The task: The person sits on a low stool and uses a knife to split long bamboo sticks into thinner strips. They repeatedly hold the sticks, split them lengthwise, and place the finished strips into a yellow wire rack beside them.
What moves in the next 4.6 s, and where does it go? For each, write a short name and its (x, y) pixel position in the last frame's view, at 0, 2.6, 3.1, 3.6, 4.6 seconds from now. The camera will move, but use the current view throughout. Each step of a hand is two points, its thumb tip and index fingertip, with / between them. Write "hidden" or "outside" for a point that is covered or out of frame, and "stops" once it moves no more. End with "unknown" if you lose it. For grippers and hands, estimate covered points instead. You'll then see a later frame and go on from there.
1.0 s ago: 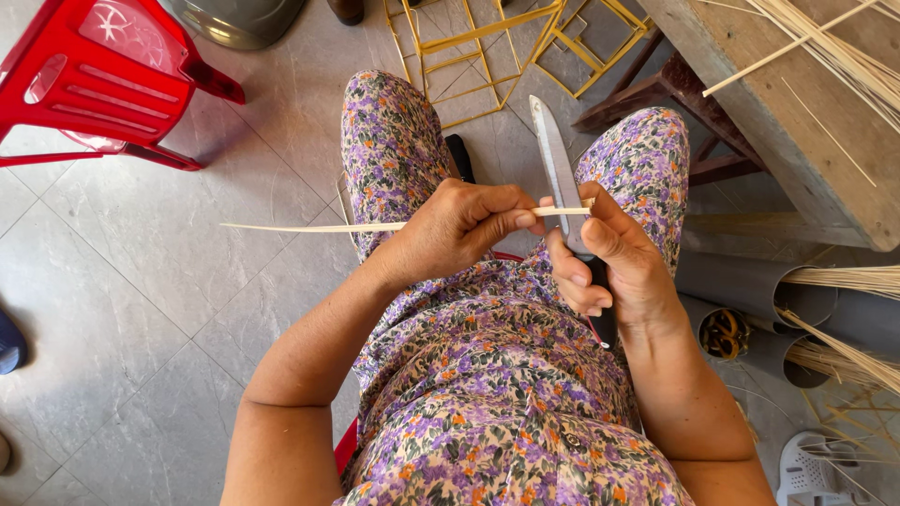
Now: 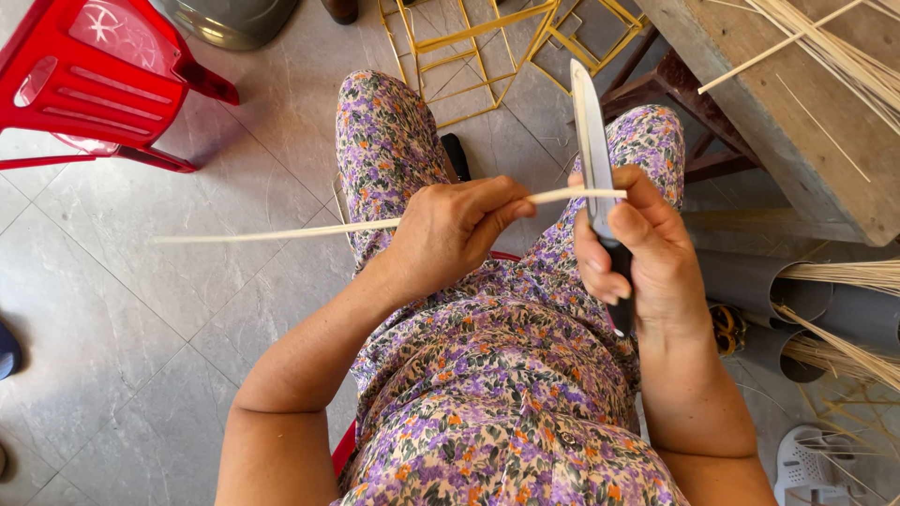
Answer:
knife with black and red handle: (602, 197) hidden (822, 212) (858, 175) (617, 346)
long bamboo stick: (394, 224) (411, 311) (506, 248) (505, 129) (548, 277)
left hand: (529, 213)/(524, 206) (512, 454)/(540, 436) (463, 255)/(464, 241) (434, 158)/(436, 156) (465, 206)/(474, 197)

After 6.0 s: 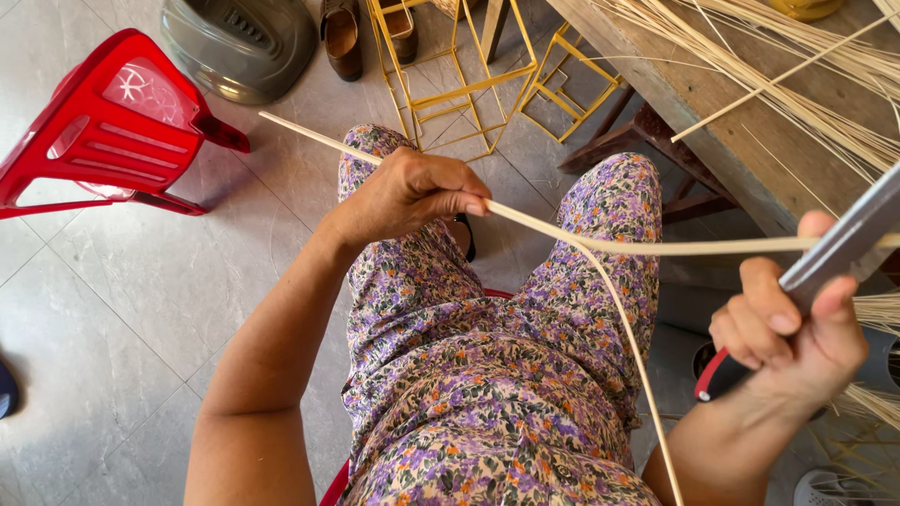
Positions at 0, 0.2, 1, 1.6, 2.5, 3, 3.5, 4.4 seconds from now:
knife with black and red handle: (809, 278) (800, 250) (613, 212) (677, 157) (608, 149) (628, 136) (577, 169) (553, 197)
long bamboo stick: (577, 239) (570, 217) (593, 180) (630, 123) (691, 99) (702, 76) (736, 115) (567, 52)
left hand: (482, 214)/(485, 205) (495, 208)/(495, 198) (544, 183)/(545, 179) (513, 128)/(509, 131) (519, 107)/(519, 115) (533, 108)/(532, 115) (526, 129)/(531, 135) (520, 155)/(495, 104)
right hand: (862, 289)/(815, 230) (855, 254)/(814, 211) (634, 215)/(603, 171) (708, 140)/(665, 113) (623, 129)/(592, 113) (642, 121)/(614, 104) (587, 141)/(564, 134) (540, 174)/(530, 166)

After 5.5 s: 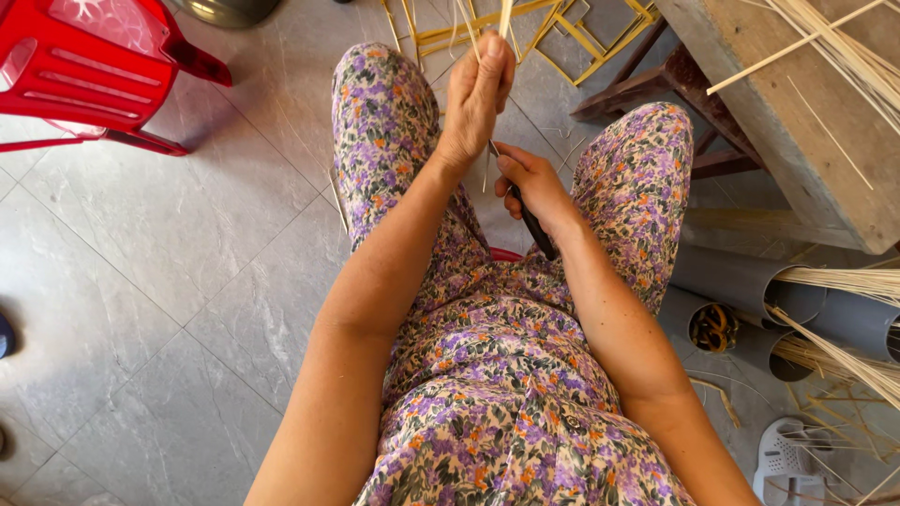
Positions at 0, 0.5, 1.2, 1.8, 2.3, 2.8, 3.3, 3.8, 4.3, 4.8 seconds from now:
knife with black and red handle: (517, 200) (521, 223) (504, 175) (527, 176) (509, 174) (508, 165) (777, 159) (734, 135) (773, 149) (830, 128)
long bamboo stick: (502, 35) (518, 74) (456, 59) (449, 22) (487, 41) (495, 29) outside (537, 12) (544, 18) (552, 18)
pale flat bamboo stick: (802, 41) (802, 41) (802, 41) (802, 41) (802, 41) (802, 41) (802, 41) (826, 57) (857, 70) (868, 70)
left hand: (491, 48)/(500, 84) (503, 88)/(505, 119) (459, 90)/(470, 122) (453, 54)/(471, 54) (486, 74)/(501, 77) (493, 64)/(513, 61) (501, 46)/(518, 53) (532, 46)/(547, 64) (545, 53)/(555, 70) (548, 58)/(558, 77)
right hand: (503, 161)/(494, 147) (500, 170)/(495, 151) (499, 160)/(495, 162) (511, 162)/(502, 168) (484, 173)/(481, 170) (493, 164)/(491, 160) (765, 131)/(764, 120) (739, 100)/(726, 105) (780, 115)/(774, 113) (851, 91)/(849, 81)

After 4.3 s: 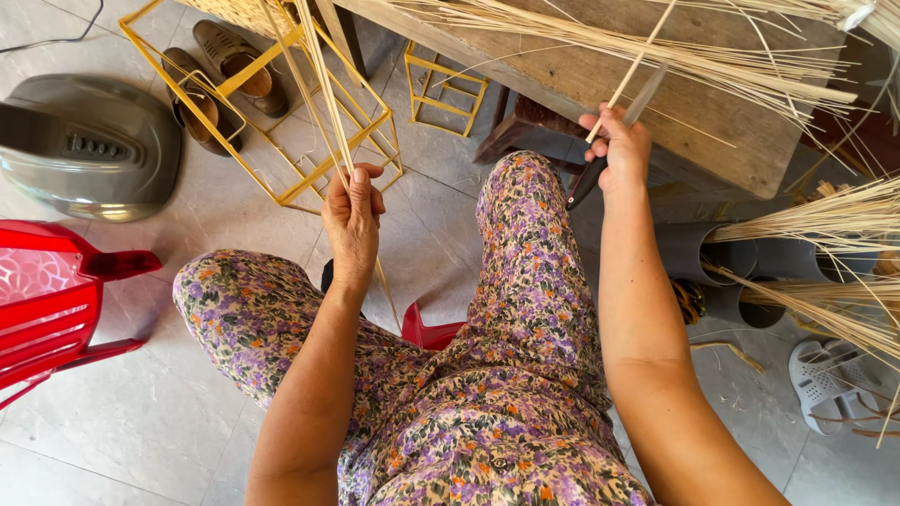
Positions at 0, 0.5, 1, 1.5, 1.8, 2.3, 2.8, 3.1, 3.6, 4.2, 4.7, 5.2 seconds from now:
knife with black and red handle: (616, 138) (655, 100) (667, 65) (494, 169) (401, 229) (371, 176) (608, 121) (652, 101) (640, 21) (655, 27) (533, 103) (518, 214)
long bamboo stick: (342, 148) (349, 139) (358, 141) (320, 149) (272, 187) (293, 163) (313, 156) stops
long bamboo stick: (647, 49) (647, 49) (647, 49) (647, 49) (647, 49) (647, 49) (647, 49) (647, 49) (647, 49) (592, 7) (315, 230) outside
pale flat bamboo stick: (638, 59) (652, 51) (658, 32) (644, 31) stops
left hand: (359, 171)/(380, 174) (365, 172)/(388, 177) (379, 178)/(398, 176) (359, 167)/(373, 143) (274, 128)/(270, 96) (304, 122)/(256, 103) (306, 129)/(257, 109) (298, 131)/(259, 106) (289, 137)/(274, 119) (307, 141)/(309, 123) (151, 312)/(140, 266) outside
right hand: (606, 110)/(602, 109) (653, 67)/(649, 59) (669, 30)/(668, 22) (470, 169)/(461, 162) (374, 242)/(370, 231) (344, 183)/(351, 188) (579, 104)/(577, 97) (638, 76)/(638, 75) (631, 34)/(640, 16) (628, 13)/(633, 6) (510, 112)/(517, 83) (508, 219)/(478, 173)

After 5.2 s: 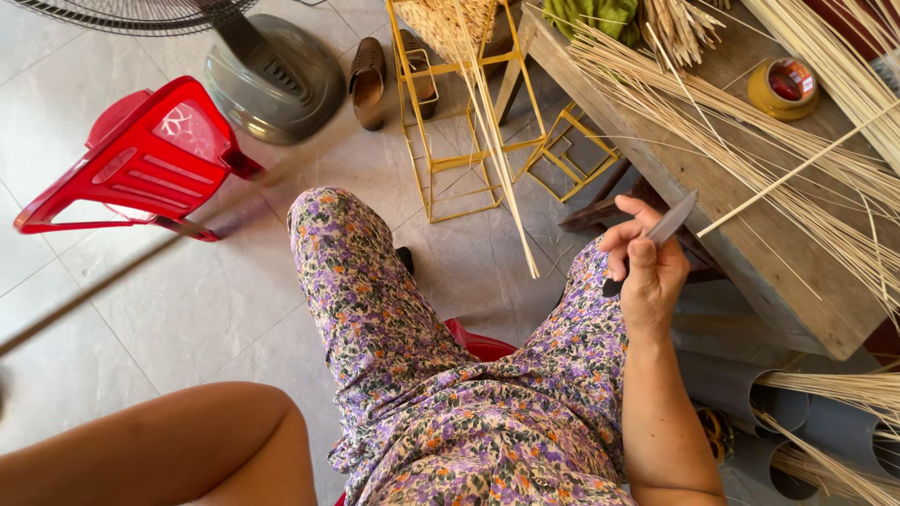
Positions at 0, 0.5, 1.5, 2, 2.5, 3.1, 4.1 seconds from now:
knife with black and red handle: (650, 243) (593, 267) (527, 339) (450, 327) (646, 277) (552, 291) (594, 389)
long bamboo stick: (148, 256) (365, 201) (315, 182) (223, 373) (384, 262) (549, 314) (447, 325)
left hand: outside (367, 207)/(384, 197) (315, 234)/(323, 210) unknown
right hand: (646, 239)/(623, 201) (604, 258)/(567, 240) (509, 324)/(477, 293) (419, 333)/(402, 295) (679, 242)/(658, 230) (518, 297)/(515, 287) (619, 383)/(568, 309)

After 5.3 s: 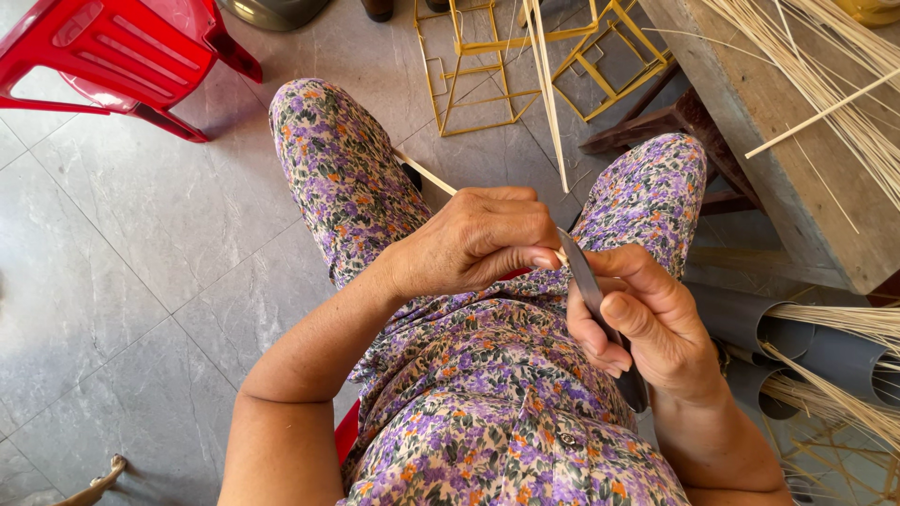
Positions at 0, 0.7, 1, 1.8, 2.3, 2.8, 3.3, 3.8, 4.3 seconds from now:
knife with black and red handle: (600, 315) (591, 310) (586, 300) (587, 273) (581, 276) (591, 267) (575, 263) (565, 255) (563, 245)
long bamboo stick: (478, 208) (481, 214) (481, 216) (480, 202) (484, 210) (498, 211) (510, 206) (535, 202) (544, 194)
left hand: (555, 270)/(546, 254) (548, 266)/(540, 253) (543, 264)/(537, 254) (542, 233)/(536, 230) (542, 238)/(545, 235) (524, 224)/(530, 233) (526, 225)/(532, 198) (544, 228)/(566, 164) (531, 212)/(546, 176)
right hand: (621, 302)/(579, 257) (612, 286)/(578, 259) (602, 273)/(572, 255) (587, 244)/(565, 230) (590, 243)/(558, 233) (599, 248)/(559, 205) (575, 236)/(550, 202) (547, 216)/(530, 197) (543, 205)/(523, 186)

